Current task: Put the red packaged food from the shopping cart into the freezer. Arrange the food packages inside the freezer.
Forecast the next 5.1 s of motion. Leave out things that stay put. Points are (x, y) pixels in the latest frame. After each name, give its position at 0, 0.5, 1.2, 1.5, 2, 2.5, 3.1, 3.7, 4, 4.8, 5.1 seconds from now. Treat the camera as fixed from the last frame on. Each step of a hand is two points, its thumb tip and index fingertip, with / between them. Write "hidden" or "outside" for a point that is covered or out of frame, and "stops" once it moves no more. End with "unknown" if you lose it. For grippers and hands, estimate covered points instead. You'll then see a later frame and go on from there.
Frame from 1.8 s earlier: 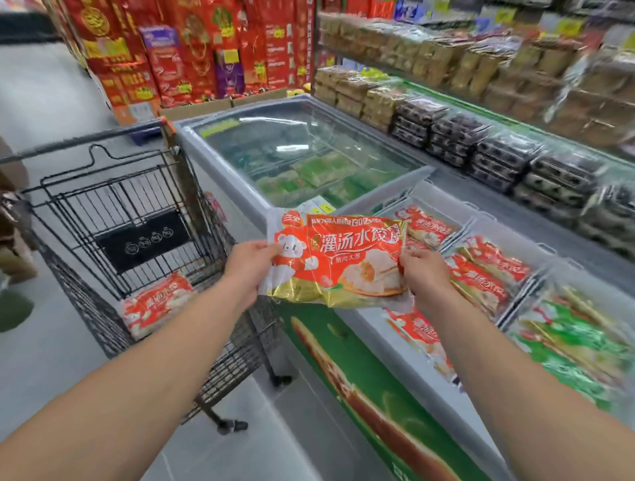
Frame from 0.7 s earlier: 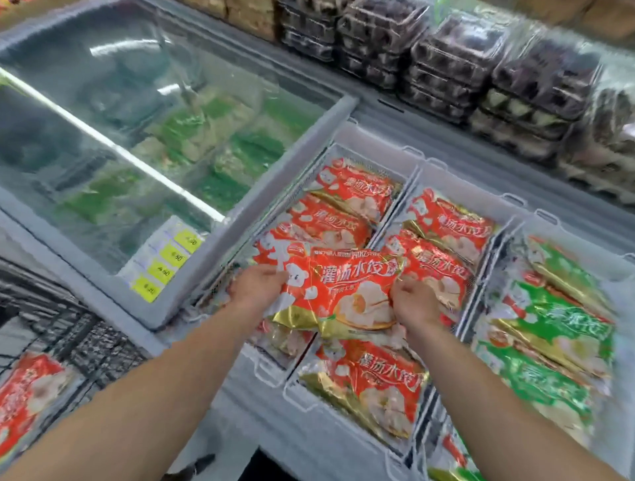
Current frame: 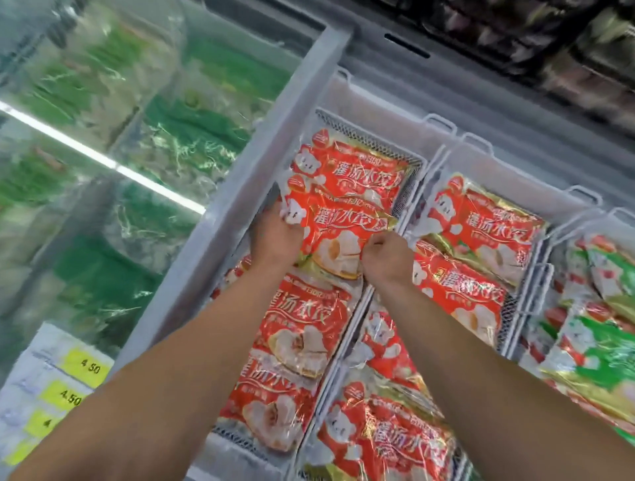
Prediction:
red dumpling bag with clear edge: outside outside outside outside outside outside outside outside (36, 460) outside outside
left hand: (293, 227)/(289, 218) (305, 274)/(283, 241) outside outside outside outside outside outside outside outside outside
right hand: (373, 248)/(363, 251) (350, 301)/(358, 296) outside outside outside outside outside outside (43, 460)/(49, 458) outside outside

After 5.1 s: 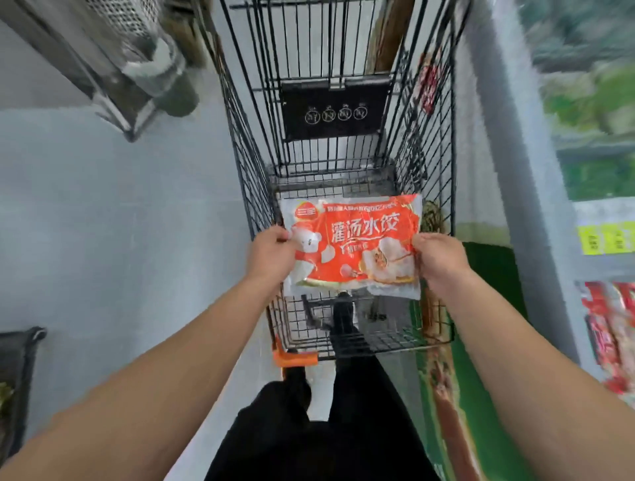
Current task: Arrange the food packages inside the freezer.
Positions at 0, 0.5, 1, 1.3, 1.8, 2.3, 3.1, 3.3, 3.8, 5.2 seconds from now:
red dumpling bag with clear edge: (352, 244) (474, 343) outside outside outside outside outside stops
left hand: (296, 239)/(297, 245) (404, 303)/(407, 318) outside outside outside outside outside outside outside outside
right hand: (409, 242)/(404, 245) (574, 393)/(563, 396) outside outside outside outside outside outside outside outside

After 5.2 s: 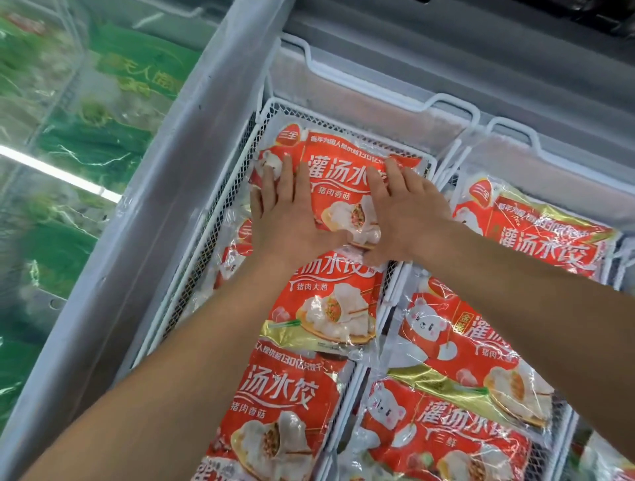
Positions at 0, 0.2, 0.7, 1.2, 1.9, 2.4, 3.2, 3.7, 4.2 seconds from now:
red dumpling bag with gold edge: (310, 292) (310, 292) (295, 306) (291, 288) (291, 291) (294, 298) stops
red dumpling bag with clear edge: (233, 472) (233, 472) (233, 472) (233, 472) (233, 472) (233, 472) (233, 472) (233, 472) (220, 468)
left hand: (350, 226)/(298, 152) (346, 229)/(298, 152) (295, 339)/(251, 260) (304, 314)/(252, 242) (294, 324)/(239, 254) (224, 398)/(170, 352) (259, 442)/(197, 365) (232, 444)/(177, 387) (165, 451)/(148, 454)
right hand: (359, 261)/(370, 161) (353, 257)/(371, 162) (320, 330)/(325, 305) (326, 272)/(331, 231) (317, 361)/(328, 266) (276, 402)/(292, 362) (266, 473)/(288, 366) outside/(287, 400) outside

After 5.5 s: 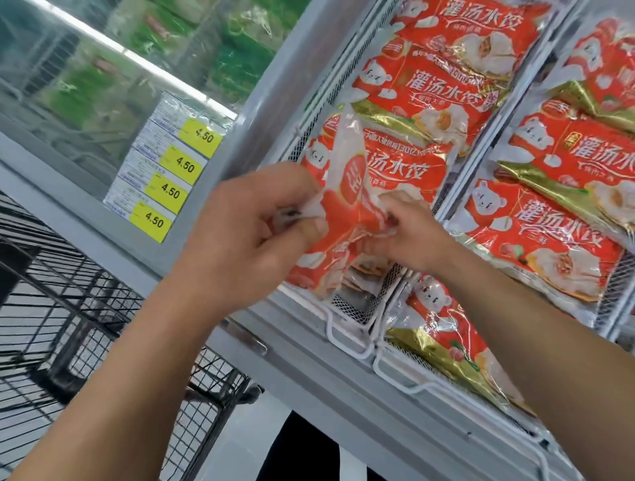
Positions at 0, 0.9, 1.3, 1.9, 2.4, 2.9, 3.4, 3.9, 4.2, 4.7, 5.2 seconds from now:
red dumpling bag with clear edge: (339, 210) (324, 237) (328, 239) (335, 244) (342, 232) stops
left hand: (322, 221)/(306, 221) (326, 252)/(313, 177) (344, 247)/(318, 170) (352, 200)/(323, 160) (385, 188)/(358, 124) (374, 212)/(358, 151) (465, 330)/(491, 273) (461, 364)/(496, 292) (453, 358)/(486, 285) (506, 247)/(512, 209) (517, 263)/(532, 203)
right hand: (351, 249)/(358, 218) (337, 278)/(351, 210) (352, 276)/(364, 197) (369, 226)/(384, 189) (388, 208)/(410, 146) (377, 243)/(394, 186) (502, 370)/(537, 309) (502, 392)/(538, 319) (495, 386)/(528, 315) (544, 266)/(565, 227) (540, 279)/(576, 234)

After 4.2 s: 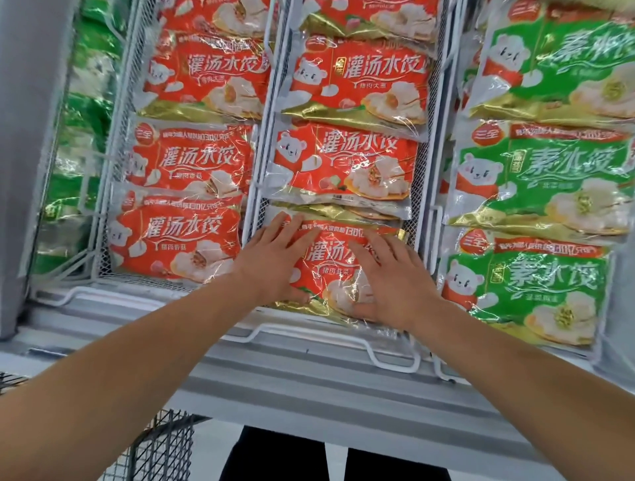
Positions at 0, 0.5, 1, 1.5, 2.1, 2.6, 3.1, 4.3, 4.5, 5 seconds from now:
left hand: (312, 295)/(317, 222) (326, 182)/(321, 147) (334, 192)/(328, 135) (330, 197)/(327, 138) (316, 111)/(316, 110) (354, 123)/(349, 49) (348, 132)/(342, 54) (359, 38)/outside (357, 43)/outside (416, 54)/(418, 39)
right hand: (343, 303)/(351, 233) (360, 185)/(363, 144) (359, 197)/(374, 147) (359, 201)/(375, 153) (399, 105)/(395, 104) (365, 116)/(385, 47) (377, 129)/(386, 59) (382, 47)/outside (382, 44)/outside (474, 81)/(475, 67)

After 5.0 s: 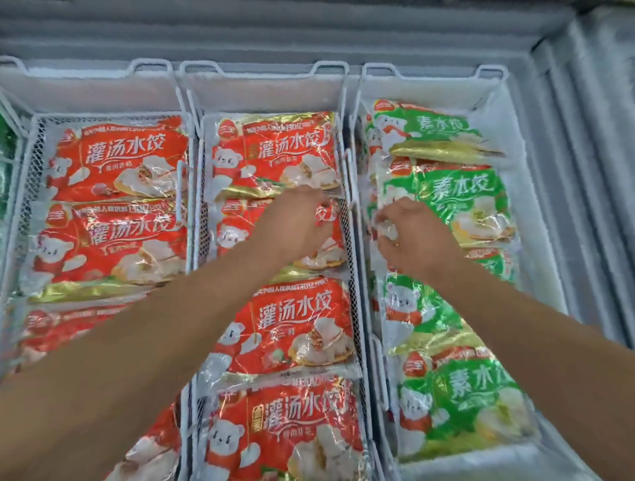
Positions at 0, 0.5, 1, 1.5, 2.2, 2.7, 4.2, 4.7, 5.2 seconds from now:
green dumpling bag: (432, 132) (432, 132) (432, 132) (432, 132) (432, 132) (432, 132) (429, 135) (454, 105) (441, 113)
left hand: (328, 220)/(327, 201) (441, 350)/(439, 329) (461, 438)/(455, 367) (451, 372)/(436, 329) (459, 327)/(430, 255) (447, 195)/(406, 177) (386, 125)/(380, 135) (426, 120)/(410, 66) (414, 124)/(380, 112)
right hand: (381, 234)/(379, 218) (498, 376)/(484, 346) (494, 427)/(478, 363) (504, 370)/(498, 334) (477, 324)/(482, 254) (502, 198)/(503, 184) (474, 133)/(475, 123) (475, 135)/(495, 77) (472, 139)/(495, 95)

